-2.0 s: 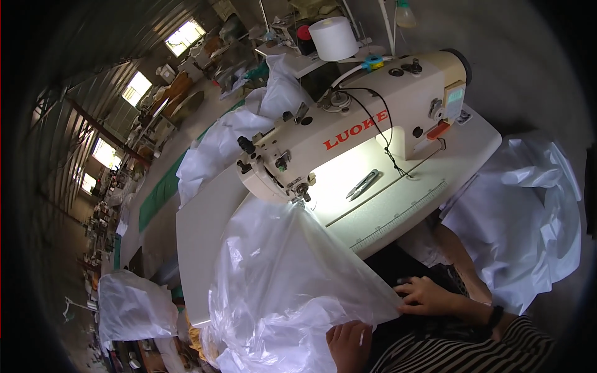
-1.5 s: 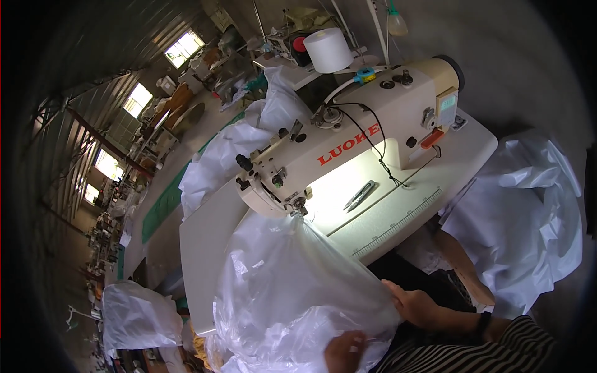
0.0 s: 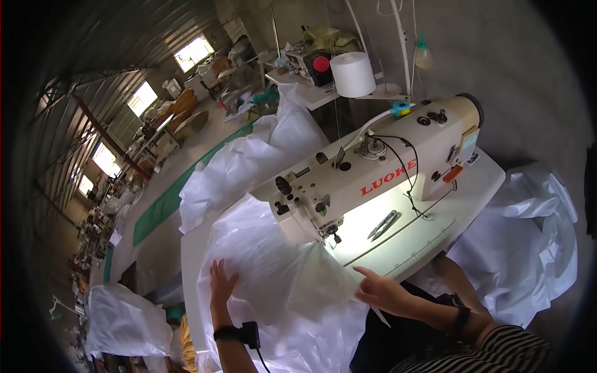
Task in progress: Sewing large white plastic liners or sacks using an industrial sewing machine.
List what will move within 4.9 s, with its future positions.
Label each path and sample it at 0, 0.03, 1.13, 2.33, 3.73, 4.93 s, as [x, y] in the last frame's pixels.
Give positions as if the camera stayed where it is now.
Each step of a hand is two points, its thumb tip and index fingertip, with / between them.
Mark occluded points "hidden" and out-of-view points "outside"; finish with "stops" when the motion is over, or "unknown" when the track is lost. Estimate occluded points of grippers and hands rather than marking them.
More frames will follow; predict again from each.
translucent white plastic liner: [278, 289] [278, 290] [300, 311] [303, 309] [293, 305] [266, 296]
left hand: [234, 275]/[222, 261] [238, 276]/[225, 261] [417, 359]/[412, 346] [376, 365]/[371, 366] outside outside
right hand: [356, 291]/[350, 274] [362, 297]/[357, 281] [402, 333]/[398, 316] [403, 313]/[399, 294] [404, 305]/[393, 283] [365, 301]/[366, 272]

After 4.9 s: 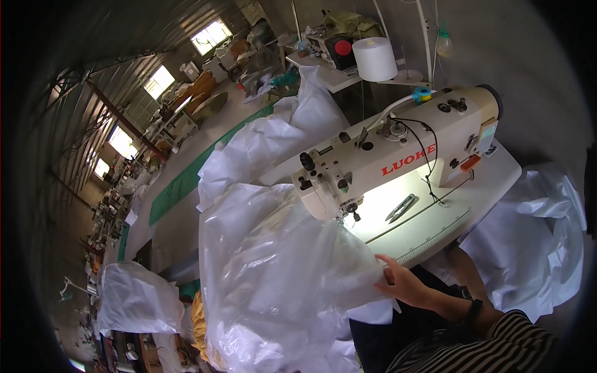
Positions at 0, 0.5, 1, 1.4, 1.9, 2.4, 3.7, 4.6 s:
translucent white plastic liner: [280, 278] [285, 284] stops
left hand: outside [267, 302]/[251, 290] [365, 325]/[361, 322] [391, 334]/[386, 310] [372, 305]/[361, 284] [380, 299]/[367, 278] [370, 273]/[367, 268] [378, 285]/[376, 273]
right hand: [376, 287]/[378, 257] [388, 317]/[383, 319] [393, 322]/[392, 314] [401, 320]/[399, 316] [392, 307]/[394, 302] [410, 319]/[405, 312] [392, 291]/[393, 273] [404, 291]/[393, 272]

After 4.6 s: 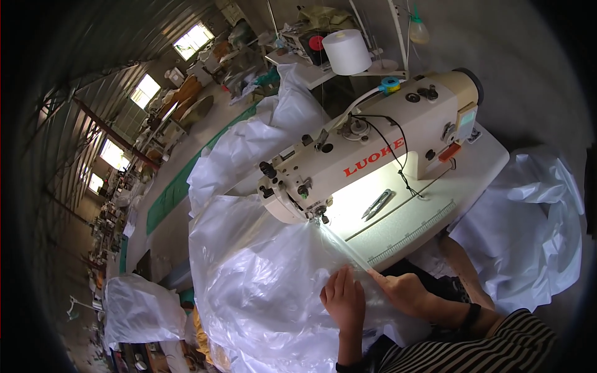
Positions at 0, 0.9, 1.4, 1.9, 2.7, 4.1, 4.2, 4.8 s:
translucent white plastic liner: [271, 284] [260, 279] [265, 281] [271, 288] [279, 288] [246, 278] [245, 278] [252, 277]
left hand: [359, 283]/[356, 271] [301, 263]/[292, 247] [268, 302]/[250, 293] [264, 304]/[251, 292] [388, 343]/[387, 338] [258, 349]/[254, 338] [266, 368]/[267, 357] [236, 294]/[221, 281]
right hand: [386, 287]/[373, 269] [349, 272]/[341, 257] [367, 278]/[364, 254] [390, 294]/[390, 290] [389, 275]/[383, 259] [349, 256]/[339, 242] stops

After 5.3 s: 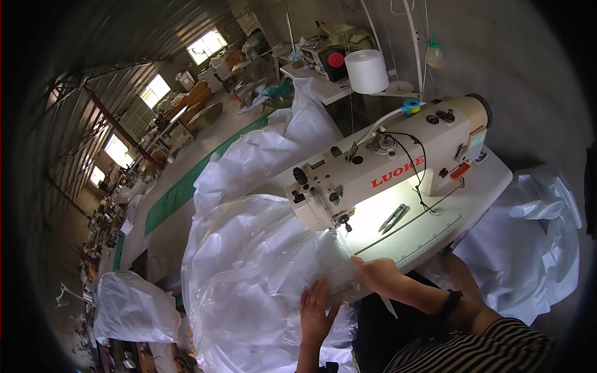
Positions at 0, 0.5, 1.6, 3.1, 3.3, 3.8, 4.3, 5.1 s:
translucent white plastic liner: [261, 284] [258, 282] [257, 279] [255, 276] [252, 276] [240, 276] [248, 299] [250, 279]
left hand: [343, 305]/[333, 285] [336, 278]/[334, 275] [344, 264]/[343, 260] [326, 251]/[329, 240] [314, 240]/[315, 228] [328, 242]/[327, 234] [335, 231]/[330, 220] [331, 247]/[331, 239]
right hand: [365, 272]/[358, 256] [356, 271]/[355, 252] [357, 266]/[361, 256] [350, 261]/[352, 257] [347, 252]/[346, 247] [386, 228]/[382, 223] [370, 200]/[371, 194] [356, 216]/[360, 209]

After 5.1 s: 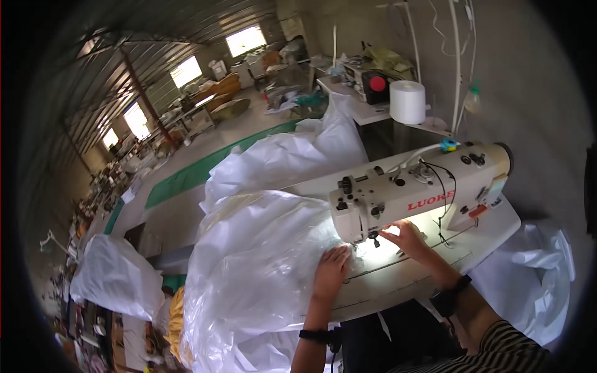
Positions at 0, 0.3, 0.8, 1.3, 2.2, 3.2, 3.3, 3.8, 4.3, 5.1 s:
translucent white plastic liner: [259, 275] [264, 271] [268, 267] [271, 266] [267, 268] [263, 272] [263, 273] [271, 295] [287, 303] [285, 317]
left hand: [347, 260]/[349, 252] [347, 263]/[349, 254] [352, 267]/[350, 259] [354, 258]/[355, 252] [351, 255]/[346, 254] [338, 262]/[331, 244] [323, 285]/[317, 260] outside/[340, 360] [313, 267]/[302, 248] [259, 306]/[245, 292]
right hand: [380, 235]/[384, 229] [382, 250]/[379, 244] [361, 252]/[370, 253] [358, 249]/[370, 254] [364, 253]/[370, 252] [367, 251]/[367, 248] [373, 260]/[373, 257] [343, 347]/[333, 344] outside outside

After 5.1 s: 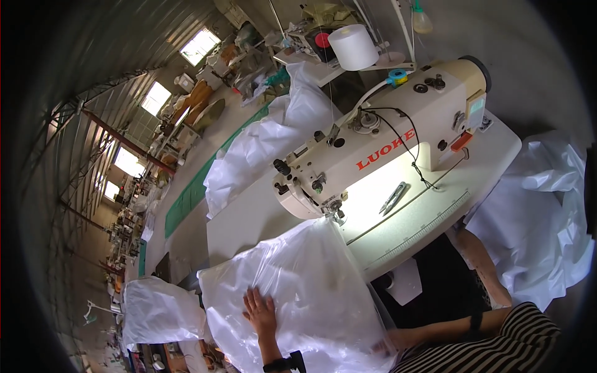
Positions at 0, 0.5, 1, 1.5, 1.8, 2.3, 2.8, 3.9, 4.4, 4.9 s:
translucent white plastic liner: [294, 303] [306, 303] [309, 300] [312, 301] [310, 303] [313, 303] [312, 304] [297, 296] [292, 295] [292, 282]
left hand: [271, 298]/[255, 289] [325, 257]/[328, 241] [337, 243]/[337, 226] [339, 251]/[341, 235] [342, 271]/[348, 255] [340, 281]/[343, 278] [359, 289]/[364, 279] [315, 259]/[317, 242] [325, 228]/[322, 216] [297, 206]/[296, 195]
right hand: [380, 352]/[375, 355] [418, 340]/[412, 338] [427, 336]/[423, 332] [424, 337]/[414, 332] [426, 337]/[416, 332] [414, 323]/[409, 316] [400, 306]/[396, 286] [390, 300]/[376, 284] [394, 294]/[379, 277] [362, 270]/[352, 249]

